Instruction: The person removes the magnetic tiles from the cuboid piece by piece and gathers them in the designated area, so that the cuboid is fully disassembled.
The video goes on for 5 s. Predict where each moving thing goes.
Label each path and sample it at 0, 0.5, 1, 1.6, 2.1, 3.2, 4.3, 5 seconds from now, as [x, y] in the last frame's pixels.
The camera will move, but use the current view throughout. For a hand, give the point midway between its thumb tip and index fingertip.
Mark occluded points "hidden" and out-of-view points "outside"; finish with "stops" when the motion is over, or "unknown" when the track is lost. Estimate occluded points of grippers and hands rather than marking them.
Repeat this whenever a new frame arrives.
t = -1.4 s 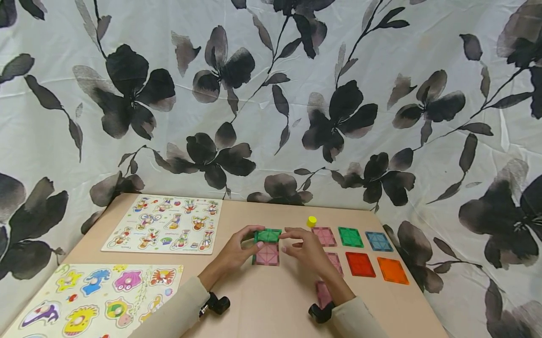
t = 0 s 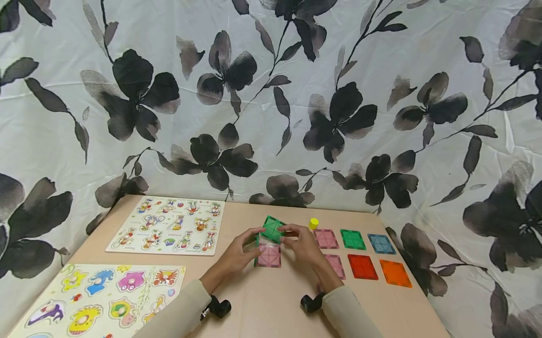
green square magnetic tile: [273, 229] [284, 230] [313, 243] [353, 263] [375, 285] [371, 295] stops
right hand: [278, 236] [288, 234] [318, 240] [359, 255] [380, 276] [368, 280] [272, 252] [266, 256]

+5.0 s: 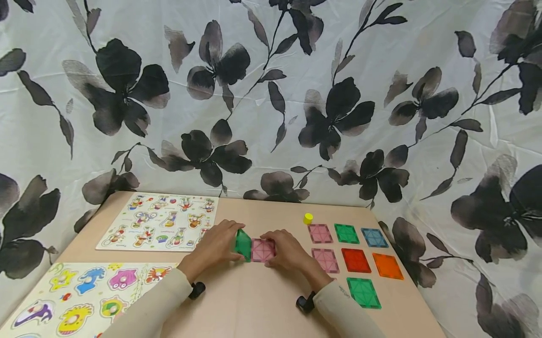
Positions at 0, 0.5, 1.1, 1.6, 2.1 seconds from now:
green square magnetic tile: [243, 245] [242, 251] [266, 258] [274, 269] [274, 275]
pink square magnetic tile: [263, 250] [268, 254] [298, 258] [338, 270] [375, 280]
left hand: [242, 244] [240, 253] [262, 261] [271, 272] [270, 277]
right hand: [261, 253] [266, 255] [296, 261] [338, 271] [375, 283]

